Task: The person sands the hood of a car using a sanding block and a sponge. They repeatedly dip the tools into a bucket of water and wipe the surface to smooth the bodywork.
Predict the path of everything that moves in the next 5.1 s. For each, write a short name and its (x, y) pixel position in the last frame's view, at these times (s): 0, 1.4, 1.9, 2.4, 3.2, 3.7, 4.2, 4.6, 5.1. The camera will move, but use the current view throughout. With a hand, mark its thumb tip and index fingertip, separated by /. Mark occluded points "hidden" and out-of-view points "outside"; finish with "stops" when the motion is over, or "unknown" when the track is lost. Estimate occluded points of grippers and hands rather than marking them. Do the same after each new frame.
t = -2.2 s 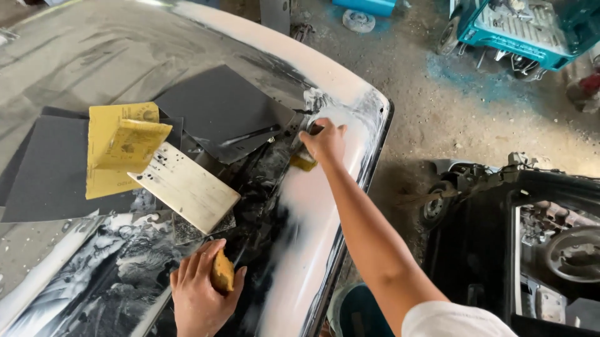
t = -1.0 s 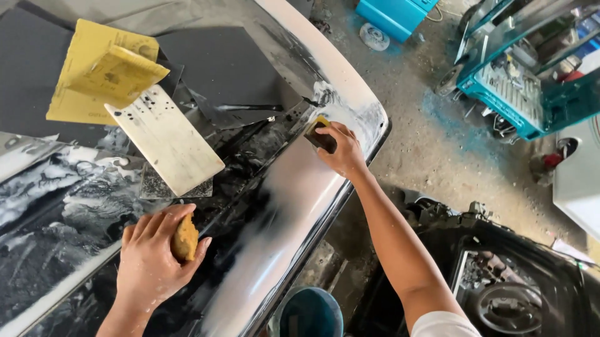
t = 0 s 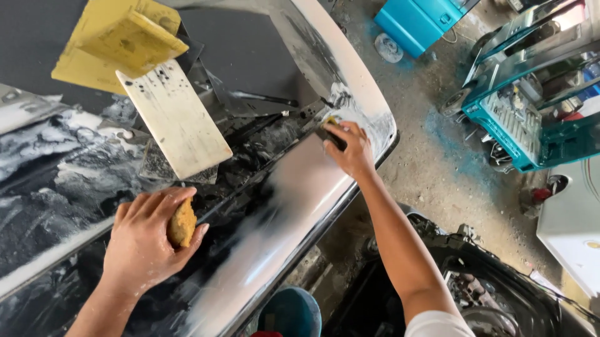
dark sanding block with yellow sandpaper: (331, 134) (341, 124) (334, 129) (315, 147) (279, 186) (300, 167) (306, 159) (309, 156) (334, 131)
right hand: (327, 142)/(326, 126) (336, 130)/(336, 117) (330, 137)/(329, 122) (310, 156)/(312, 139) (270, 195)/(268, 174) (292, 176)/(294, 157) (302, 168)/(302, 148) (304, 164)/(304, 146) (330, 138)/(328, 119)

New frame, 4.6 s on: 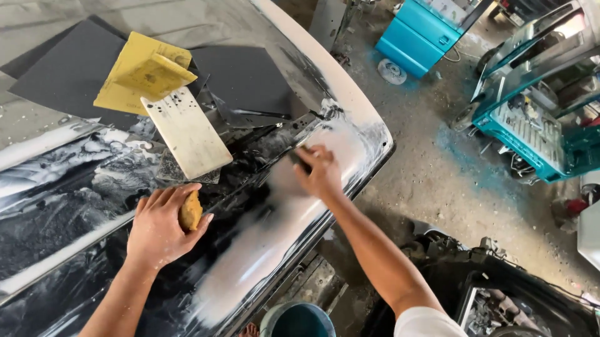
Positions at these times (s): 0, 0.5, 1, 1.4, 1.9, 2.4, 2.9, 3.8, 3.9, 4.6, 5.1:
dark sanding block with yellow sandpaper: (301, 160) (324, 137) (325, 134) (326, 132) (325, 137) (323, 140) (323, 139) (325, 133) (323, 134) (322, 141) (341, 121)
yellow-orange sponge: (191, 211) (188, 213) (186, 211) (186, 212) (186, 211) (219, 194) (347, 108) (258, 182) stops
left hand: (207, 216)/(199, 186) (207, 218)/(196, 188) (204, 215)/(194, 186) (203, 216)/(193, 186) (204, 215)/(195, 186) (227, 194)/(230, 180) (329, 120)/(330, 120) (266, 189)/(270, 158) (265, 188)/(269, 159) (272, 186)/(267, 159) (270, 188)/(266, 160)
right hand: (297, 167)/(296, 151) (320, 144)/(318, 127) (322, 140)/(319, 127) (321, 138)/(321, 124) (322, 144)/(319, 131) (320, 148)/(318, 134) (320, 146)/(316, 135) (323, 142)/(320, 130) (321, 145)/(317, 131) (318, 148)/(317, 133) (336, 123)/(338, 113)

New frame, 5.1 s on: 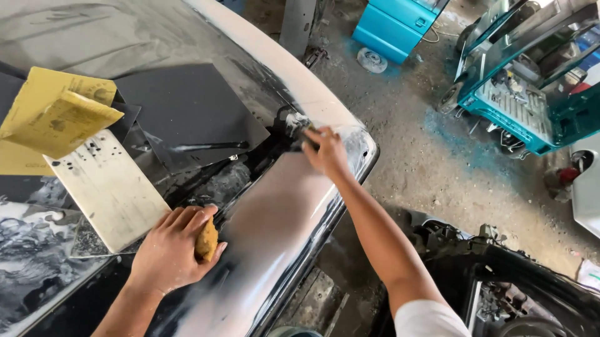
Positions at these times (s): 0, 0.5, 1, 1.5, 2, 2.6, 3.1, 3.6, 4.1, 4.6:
dark sanding block with yellow sandpaper: (308, 139) (301, 145) (298, 152) (302, 152) (311, 149) (292, 197) (332, 174) (330, 187) (352, 174) (336, 188)
right hand: (303, 143)/(305, 129) (295, 154)/(295, 139) (293, 160)/(293, 143) (295, 164)/(295, 148) (306, 156)/(303, 145) (283, 208)/(285, 184) (329, 177)/(339, 177) (324, 187)/(332, 172) (350, 173)/(358, 168) (332, 190)/(340, 176)

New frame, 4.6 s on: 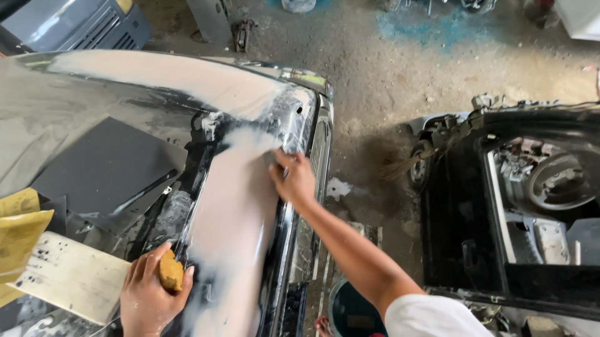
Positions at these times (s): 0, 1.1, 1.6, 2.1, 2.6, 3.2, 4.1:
dark sanding block with yellow sandpaper: (277, 163) (279, 147) (292, 151) (265, 213) (274, 206) (283, 193) (257, 252)
right hand: (273, 166)/(275, 149) (281, 159)/(272, 146) (290, 155)/(295, 147) (268, 222)/(262, 209) (278, 206)/(278, 199) (281, 195)/(286, 191) (252, 267)/(261, 255)

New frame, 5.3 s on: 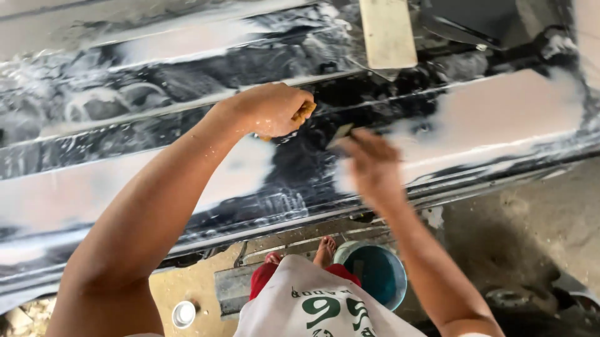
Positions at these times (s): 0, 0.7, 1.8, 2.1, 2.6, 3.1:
dark sanding block with yellow sandpaper: (342, 139) (190, 159) (231, 151) outside (157, 161) (242, 161)
yellow-orange sponge: (302, 112) (88, 124) outside outside outside outside
left hand: (298, 124)/(298, 124) (97, 140)/(97, 124) outside outside outside outside
right hand: (349, 153)/(338, 141) (195, 169)/(185, 162) (239, 161)/(228, 144) (13, 199)/outside (171, 168)/(145, 158) (246, 174)/(239, 155)

